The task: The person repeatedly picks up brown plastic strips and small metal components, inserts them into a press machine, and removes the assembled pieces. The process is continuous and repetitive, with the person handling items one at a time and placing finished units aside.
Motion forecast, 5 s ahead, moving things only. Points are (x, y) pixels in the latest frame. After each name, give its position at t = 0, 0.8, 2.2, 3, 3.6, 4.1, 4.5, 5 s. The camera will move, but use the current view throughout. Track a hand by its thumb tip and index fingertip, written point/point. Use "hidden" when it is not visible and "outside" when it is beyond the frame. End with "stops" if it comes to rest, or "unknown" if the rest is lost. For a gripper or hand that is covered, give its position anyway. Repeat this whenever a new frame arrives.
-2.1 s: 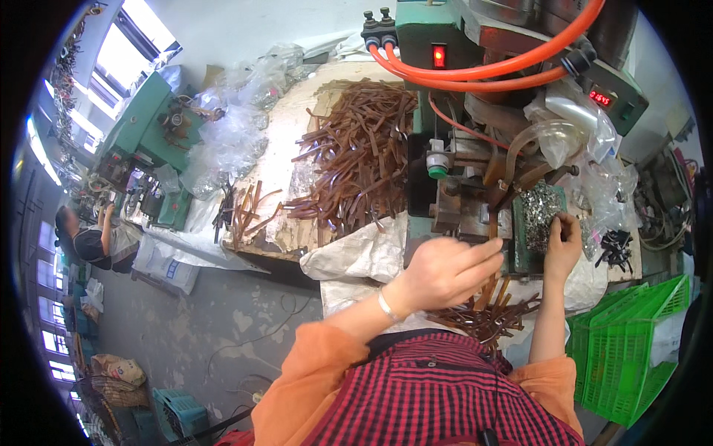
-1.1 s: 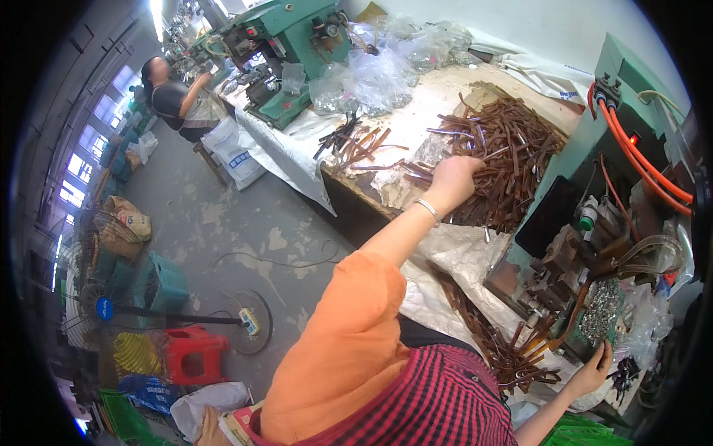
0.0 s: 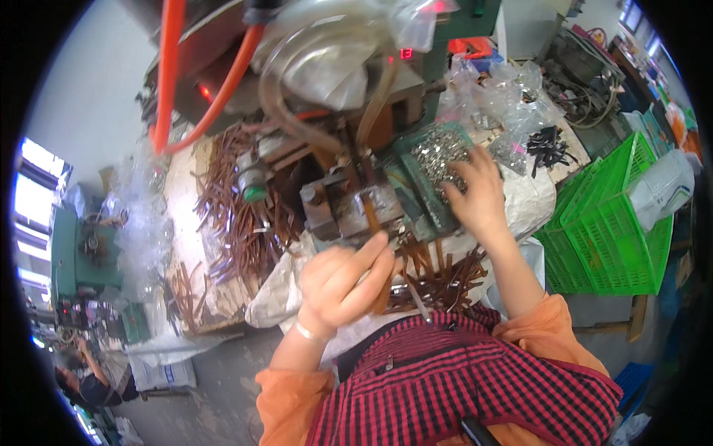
brown plastic strip: (375, 229) (388, 253) (388, 253) hidden hidden hidden hidden hidden
brown plastic strip: hidden hidden (252, 251) (376, 230) (386, 250) (386, 250) (386, 250) (378, 236)
brown plastic strip: hidden hidden hidden hidden hidden (231, 249) (252, 250) (395, 264)
left hand: (384, 256)/(388, 252) (362, 280)/(363, 267) (256, 244)/(250, 240) (393, 245)/(391, 246) (235, 233)/(232, 226) (239, 257)/(236, 245) (257, 233)/(263, 231) (394, 265)/(389, 257)
right hand: (451, 182)/(454, 164) (465, 155)/(463, 144) (381, 186)/(388, 158) (430, 170)/(430, 162) (449, 152)/(449, 141) (502, 198)/(502, 188) (377, 188)/(383, 164) (385, 213)/(376, 167)

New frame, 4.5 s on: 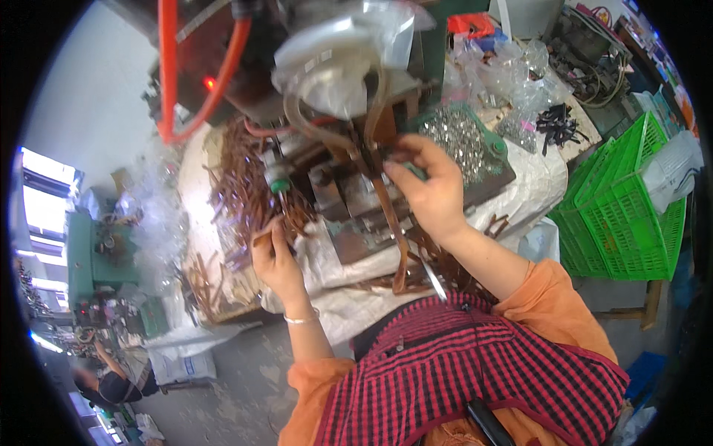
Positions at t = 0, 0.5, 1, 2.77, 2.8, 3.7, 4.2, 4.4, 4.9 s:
brown plastic strip: (267, 234) (407, 242) (392, 217) (396, 217) (395, 220) hidden hidden hidden hidden
left hand: (272, 217)/(277, 215) (406, 244)/(401, 235) (409, 232)/(406, 228) (250, 211)/(245, 209) (250, 214)/(245, 212) (411, 242)/(413, 235) (376, 272)/(376, 268) (272, 216)/(272, 201) (214, 210)/(212, 209)
right hand: (388, 168)/(393, 144) (396, 192)/(386, 146) (442, 156)/(441, 145) (381, 182)/(385, 133) (382, 190)/(384, 137) (459, 154)/(462, 145) (453, 146)/(459, 141) (457, 138)/(459, 131) (470, 148)/(470, 139)

